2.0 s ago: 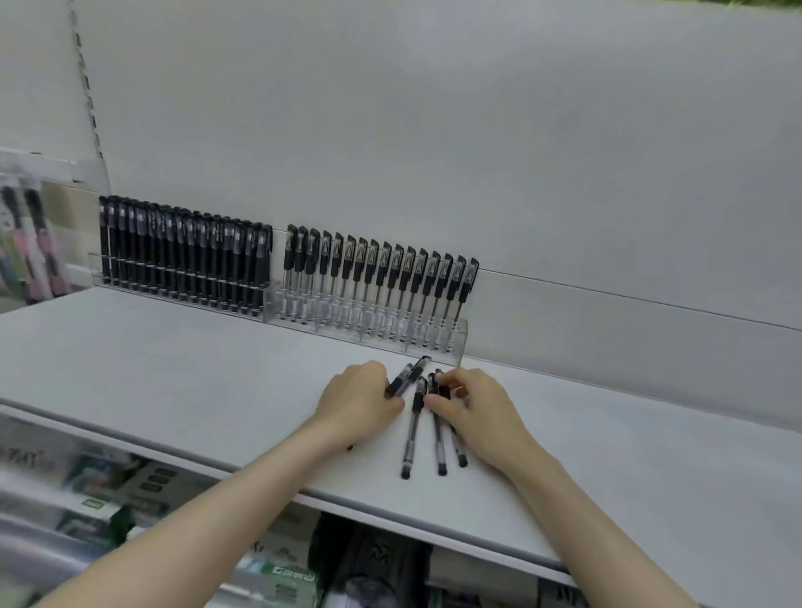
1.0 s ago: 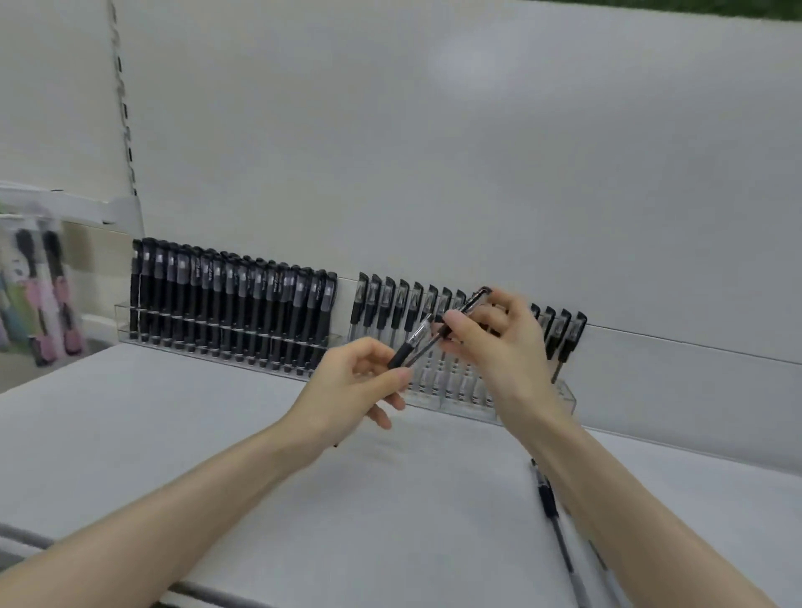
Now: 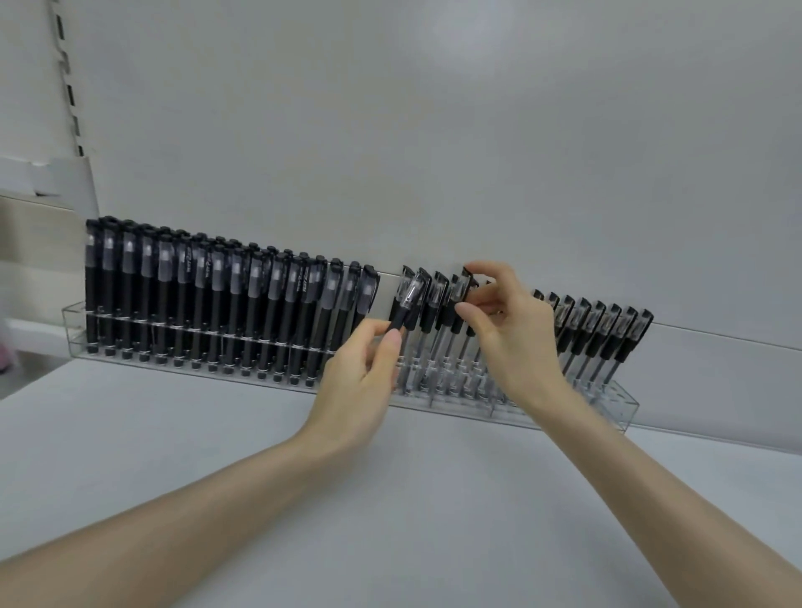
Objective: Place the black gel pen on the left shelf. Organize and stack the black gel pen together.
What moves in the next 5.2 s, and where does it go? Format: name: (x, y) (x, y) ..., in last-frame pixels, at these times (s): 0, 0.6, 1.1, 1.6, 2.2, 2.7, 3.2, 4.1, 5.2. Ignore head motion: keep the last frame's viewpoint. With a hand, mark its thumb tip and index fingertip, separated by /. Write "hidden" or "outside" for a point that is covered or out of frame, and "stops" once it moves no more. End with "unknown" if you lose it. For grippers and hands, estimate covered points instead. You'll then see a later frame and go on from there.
black gel pen: (387, 340) (401, 345) (443, 355) (479, 301) (461, 323) (459, 335) stops
black gel pen: (656, 556) (656, 556) (656, 556) (656, 556) (656, 556) (656, 556) (656, 556) (657, 547) (448, 346)
black gel pen: (702, 567) (702, 567) (702, 567) (702, 567) (702, 567) (702, 567) (702, 567) (676, 548) (465, 341)
black gel pen: (718, 563) (718, 563) (718, 563) (718, 563) (718, 563) (718, 563) (718, 563) (697, 545) (592, 332)
left hand: (396, 328)/(408, 334) (408, 342)/(413, 353) (433, 370)/(451, 378) (428, 406)/(430, 371) (431, 407)/(430, 374) (430, 402)/(427, 376) (514, 406)/(495, 416) (711, 568)/(635, 502) (465, 349)/(448, 369)
right hand: (461, 300)/(463, 264) (452, 304)/(457, 273) (460, 316)/(471, 277) (492, 276)/(510, 241) (478, 297)/(478, 270) (472, 310)/(472, 279) (560, 355)/(559, 370) (669, 511)/(658, 485) (576, 303)/(607, 247)

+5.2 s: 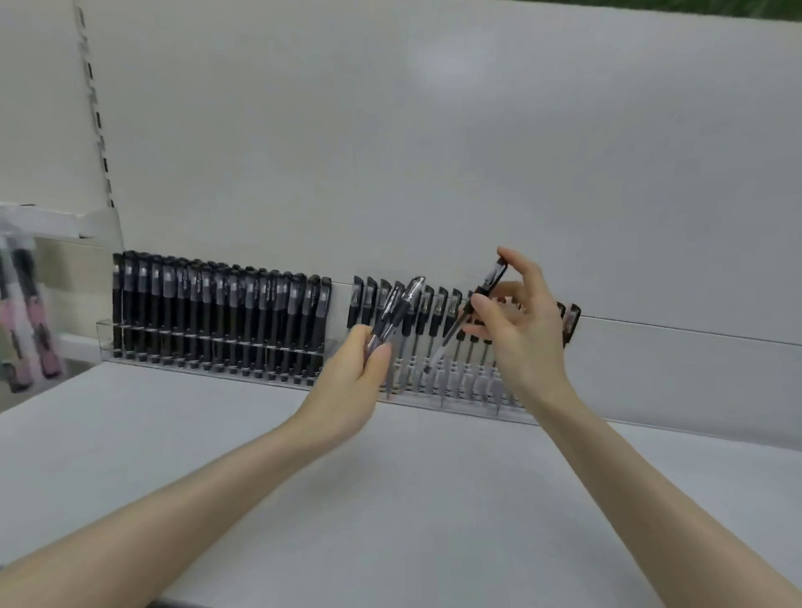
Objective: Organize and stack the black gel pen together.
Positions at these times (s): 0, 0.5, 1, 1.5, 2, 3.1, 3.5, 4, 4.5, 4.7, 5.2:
black gel pen: (375, 336) (357, 332) (344, 322) (361, 338) (380, 355) (368, 350) (374, 353) (379, 351) (397, 368) (438, 331) (454, 314)
black gel pen: (386, 331) (361, 322) (346, 310) (361, 330) (376, 347) (418, 315) (414, 324) (402, 330) stops
black gel pen: (466, 313) (407, 299) (396, 315) (393, 330) stops
left hand: (386, 337)/(378, 356) (368, 329)/(370, 351) (353, 317)/(353, 344) (375, 340)/(369, 360) (397, 363)/(394, 374) (372, 344)/(383, 369) (375, 348)/(378, 369) (378, 351)/(382, 363) (397, 373)/(405, 374) (388, 374)/(395, 360) (387, 392)/(394, 367)
right hand: (477, 295)/(494, 247) (439, 293)/(450, 253) (425, 303)/(425, 270) (419, 302)/(427, 285) (405, 323)/(412, 290) (446, 300)/(447, 268) (445, 307)/(442, 280) (440, 305)/(445, 292) (413, 326)/(418, 297) (451, 296)/(460, 274) (465, 286)/(473, 265)

